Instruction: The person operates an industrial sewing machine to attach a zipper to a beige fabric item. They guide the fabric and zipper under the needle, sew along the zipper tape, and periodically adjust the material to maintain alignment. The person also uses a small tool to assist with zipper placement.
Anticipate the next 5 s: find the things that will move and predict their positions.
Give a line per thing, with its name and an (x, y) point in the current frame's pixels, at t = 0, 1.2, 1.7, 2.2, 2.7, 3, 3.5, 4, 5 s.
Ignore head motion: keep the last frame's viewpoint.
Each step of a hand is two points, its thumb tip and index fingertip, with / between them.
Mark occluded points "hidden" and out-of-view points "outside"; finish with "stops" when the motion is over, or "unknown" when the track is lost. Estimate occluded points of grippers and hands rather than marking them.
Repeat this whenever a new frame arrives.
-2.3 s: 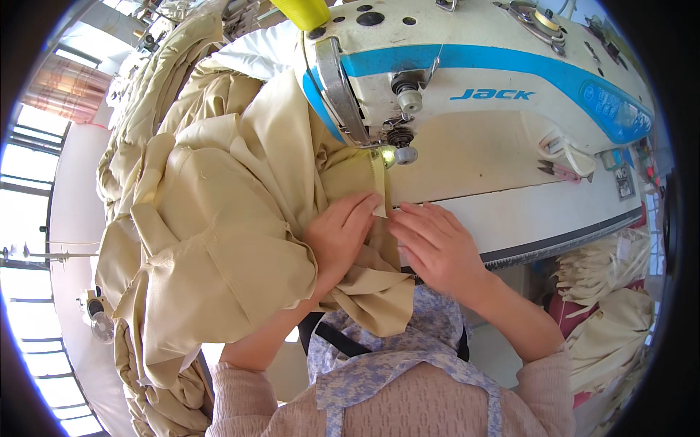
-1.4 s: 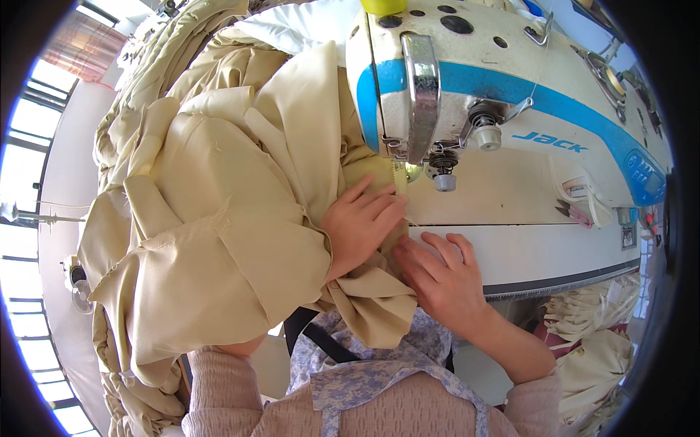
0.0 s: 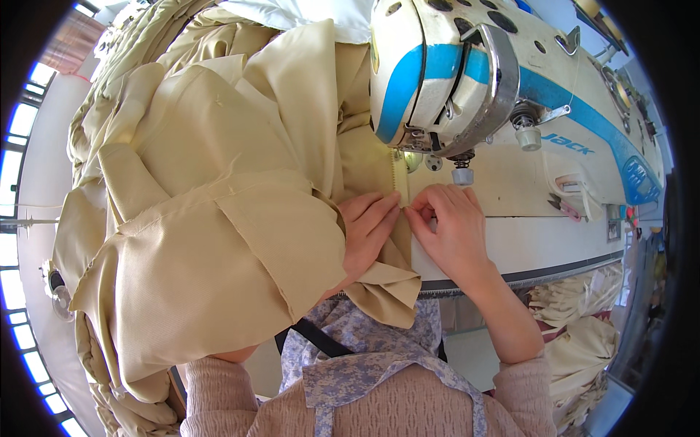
beige jacket with white padded lining and zipper: (235, 208) (239, 201) (239, 200) (245, 195) (241, 176) (232, 172) (231, 171) (220, 174) (139, 184)
left hand: (374, 232)/(395, 205) (369, 233)/(391, 203) (370, 233)/(397, 204) (370, 232)/(396, 203) (371, 199)/(395, 175) (369, 184)/(392, 164) (366, 180)/(387, 160) (363, 168)/(386, 153) (84, 261)/(75, 238)
right hand: (410, 211)/(422, 213) (407, 203)/(417, 202) (408, 201)/(416, 195) (422, 223)/(412, 208) (420, 190)/(409, 178) (421, 180)/(404, 166) (426, 179)/(409, 162) (432, 174)/(409, 156) (305, 187)/(282, 158)

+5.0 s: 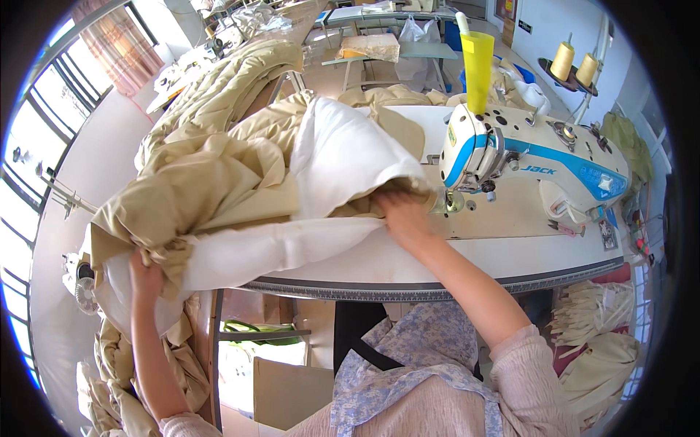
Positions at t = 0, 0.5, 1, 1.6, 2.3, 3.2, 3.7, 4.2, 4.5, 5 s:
beige jacket with white padded lining and zipper: (257, 197) (282, 225) (264, 251) (246, 269) (196, 285) (166, 290) (185, 297) (206, 294) (309, 238) (324, 241)
left hand: (159, 248)/(157, 225) (346, 109)/(339, 93) (325, 133)/(325, 118) (348, 227)/(349, 213) (38, 105)/(42, 103) unknown
right hand: (388, 224)/(374, 202) (446, 333)/(448, 311) (359, 212)/(359, 211) (355, 230)/(360, 221) (324, 377)/(335, 358) (316, 282)/(315, 262) (335, 243)/(339, 237) (380, 388)/(358, 385) (442, 353)/(447, 353) (407, 227)/(421, 221)

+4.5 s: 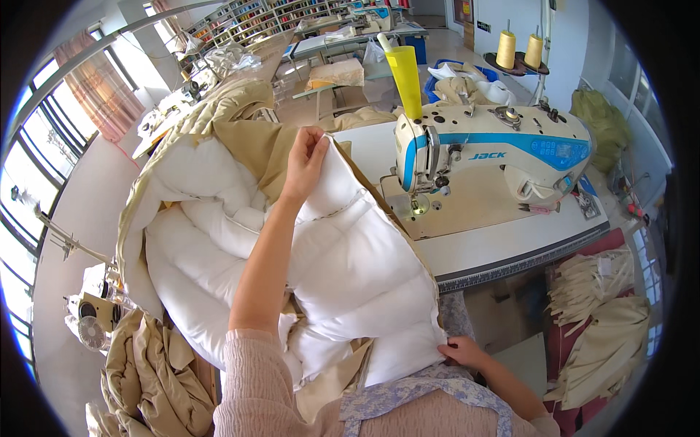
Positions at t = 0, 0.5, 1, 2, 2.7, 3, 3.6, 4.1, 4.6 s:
beige jacket with white padded lining and zipper: (290, 257) (298, 251) (299, 250) (309, 247) (314, 251) (316, 247) (318, 235) (322, 234) (324, 234)
left hand: (325, 133)/(323, 131) (314, 131)/(311, 124) (285, 141)/(281, 132) (427, 241)/(423, 237) (415, 236)/(413, 229) (415, 257)/(420, 240) (415, 234)/(420, 221) (414, 229)/(419, 216) (415, 236)/(416, 225)
right hand: (437, 352)/(443, 352) (372, 231)/(382, 223) (377, 224)/(386, 223) (434, 336)/(438, 347) (424, 236)/(426, 236) (425, 227)/(429, 231) (426, 209)/(429, 213) (427, 207)/(430, 208) (438, 282)/(439, 292)

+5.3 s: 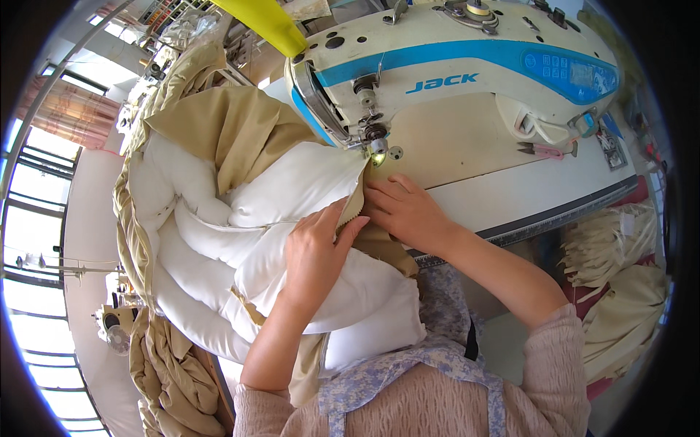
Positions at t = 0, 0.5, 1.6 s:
beige jacket with white padded lining and zipper: (262, 224) (262, 214) (264, 202)
left hand: (351, 218)/(343, 204) (357, 235)/(376, 216) (353, 204)/(363, 185)
right hand: (387, 226)/(363, 208) (393, 248)/(384, 238) (395, 222)/(384, 210)

